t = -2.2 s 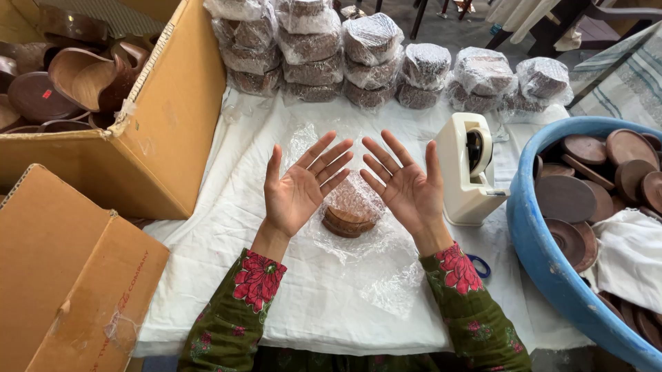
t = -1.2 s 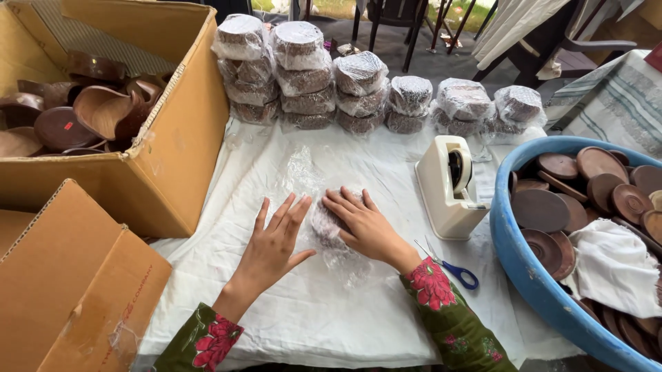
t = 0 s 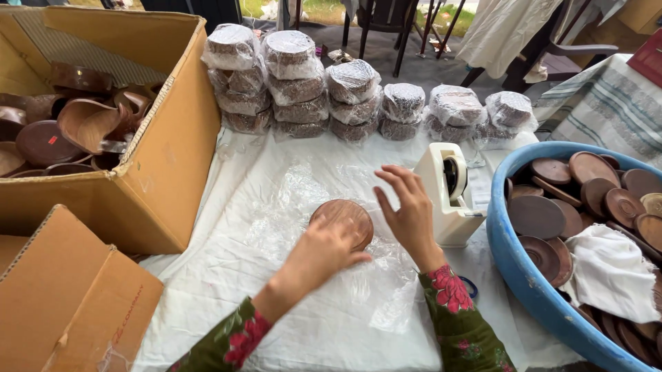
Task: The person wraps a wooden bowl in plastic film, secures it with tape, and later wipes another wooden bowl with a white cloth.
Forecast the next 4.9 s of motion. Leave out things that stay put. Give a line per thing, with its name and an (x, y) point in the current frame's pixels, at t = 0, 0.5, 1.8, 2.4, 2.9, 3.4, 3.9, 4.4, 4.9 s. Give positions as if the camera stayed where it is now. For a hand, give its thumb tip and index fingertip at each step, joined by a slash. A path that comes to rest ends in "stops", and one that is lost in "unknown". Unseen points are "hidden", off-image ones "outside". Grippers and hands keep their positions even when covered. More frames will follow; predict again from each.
round brown wooden bowl: (342, 224) (342, 224) (350, 208) (345, 218) (347, 218) (348, 218) (352, 220) stops
clear bubble wrap sheet: (344, 238) (341, 231) (339, 214) (345, 218) (347, 218) (347, 219) (351, 221) stops
left hand: (368, 263)/(346, 242) (351, 348)/(361, 294) (351, 245)/(360, 204) (334, 242)/(328, 202) (331, 239)/(327, 215) (293, 228)/(292, 224) (282, 216)/(264, 207) (357, 311)/(339, 283) (351, 229)/(341, 226)
right hand: (374, 189)/(378, 171) (339, 187)/(356, 153) (340, 172)/(344, 163) (349, 224)/(345, 211) (349, 244)/(347, 220) (353, 242)/(346, 222) (351, 244)/(346, 224) (354, 242)/(350, 224) (358, 219)/(352, 223)

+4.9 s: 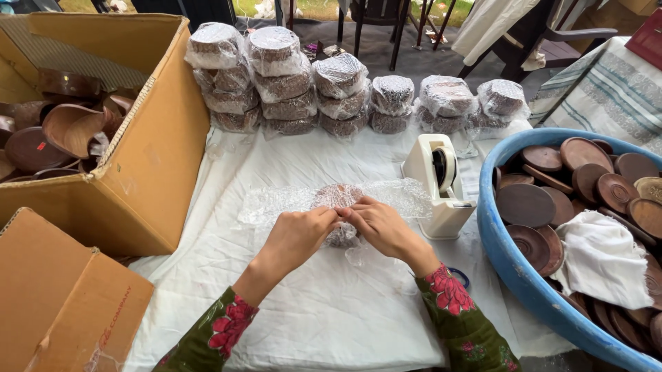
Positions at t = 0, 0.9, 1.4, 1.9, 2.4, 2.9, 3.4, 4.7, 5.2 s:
left hand: (338, 224)/(327, 221) (302, 211)/(296, 205) (341, 216)/(331, 175) (343, 209)/(338, 191) (341, 208)/(338, 193) (341, 208)/(338, 192) stops
right hand: (344, 214)/(340, 218) (346, 221)/(346, 215) (343, 222)/(342, 215) (352, 226)/(373, 173) (386, 231)/(387, 219) (394, 175)/(398, 165) (370, 201)/(369, 193) (346, 205)/(350, 190) (336, 216)/(349, 205)

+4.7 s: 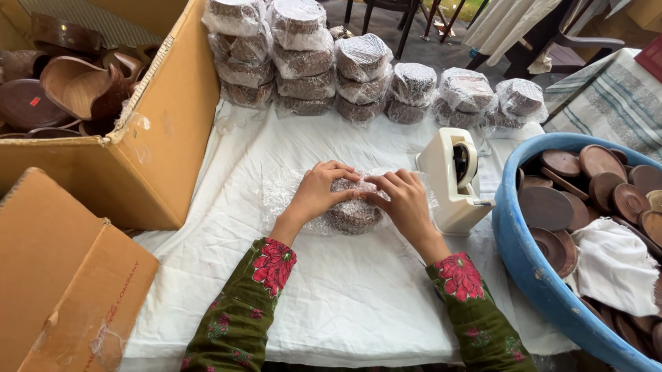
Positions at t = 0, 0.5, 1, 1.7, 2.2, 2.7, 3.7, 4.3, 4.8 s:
clear bubble wrap sheet: (349, 204) (350, 201) (349, 200) (353, 200) (348, 202) (347, 202) (357, 200) (359, 202) (363, 203)
left hand: (358, 195)/(356, 179) (358, 193)/(356, 179) (286, 193)/(277, 174) (355, 245)/(333, 183) (276, 208)/(250, 183) (283, 201)/(238, 166) (348, 177)/(337, 173) (348, 199)/(361, 181) (359, 202)/(363, 179)
right hand: (365, 196)/(370, 181) (355, 207)/(368, 196) (355, 205)/(367, 197) (355, 205)/(367, 198) (355, 207)/(368, 201) (354, 207)/(368, 201) (357, 209)/(368, 201) (361, 212)/(372, 198) (372, 213)/(376, 186)

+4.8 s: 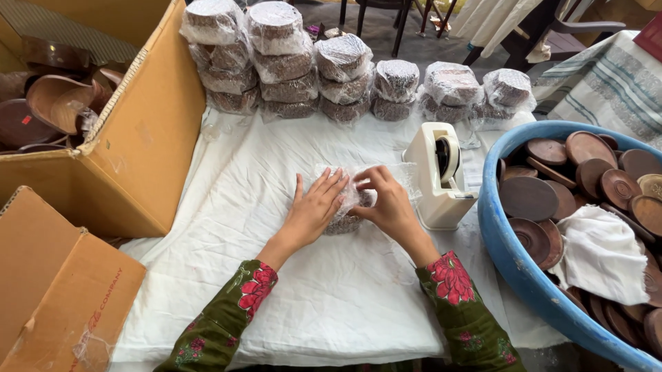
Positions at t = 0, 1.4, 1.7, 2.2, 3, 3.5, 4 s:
round brown wooden bowl: (340, 206) (337, 202) (338, 206) (339, 206) (342, 220) stops
left hand: (341, 199)/(346, 176) (377, 236)/(352, 187) (366, 224)/(352, 185) (337, 186)/(319, 171) (330, 221)/(297, 191) (326, 174)/(282, 164) (324, 169)/(319, 163)
right hand: (352, 209)/(356, 183) (362, 203)/(354, 180) (361, 206)/(356, 167) (373, 205)/(359, 204) (351, 212)/(351, 185) (351, 211)/(358, 172) (345, 214)/(346, 196)

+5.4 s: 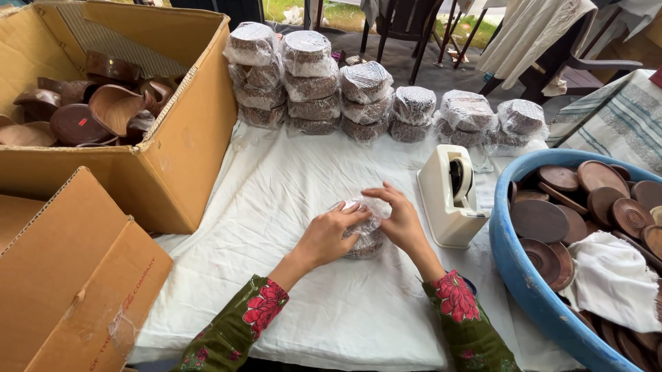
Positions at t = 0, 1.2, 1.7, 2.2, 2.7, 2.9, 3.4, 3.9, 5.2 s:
round brown wooden bowl: (357, 230) (355, 231) (358, 228) (352, 228) (351, 218) stops
clear bubble wrap sheet: (359, 226) (355, 228) (358, 226) (352, 226) (351, 216) stops
left hand: (357, 232)/(369, 213) (366, 226)/(355, 185) (374, 259)/(366, 205) (373, 256)/(366, 216) (367, 245)/(364, 207) (363, 239)/(360, 195) (366, 237)/(363, 196) stops
right hand: (376, 218)/(365, 192) (373, 231)/(365, 222) (372, 227)/(374, 219) (372, 230)/(363, 210) (365, 227)/(366, 206) (382, 208)/(385, 186) (454, 189)/(464, 169) (451, 199)/(485, 177) (450, 201)/(484, 179)

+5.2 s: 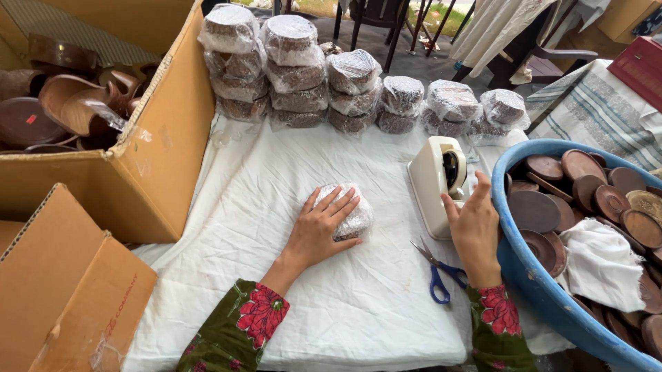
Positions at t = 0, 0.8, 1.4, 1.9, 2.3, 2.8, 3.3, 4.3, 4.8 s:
cream tape dispenser: (441, 185) (441, 185) (441, 185) (443, 186) (396, 152) (234, 150) (235, 160) stops
right hand: (443, 196)/(478, 174) (432, 203)/(456, 191) (422, 215)/(473, 187) (428, 212)/(468, 200) (391, 178)/(422, 159) (210, 179)/(249, 157) (244, 145)/(236, 168) (232, 135)/(233, 146) (236, 180)/(235, 189)

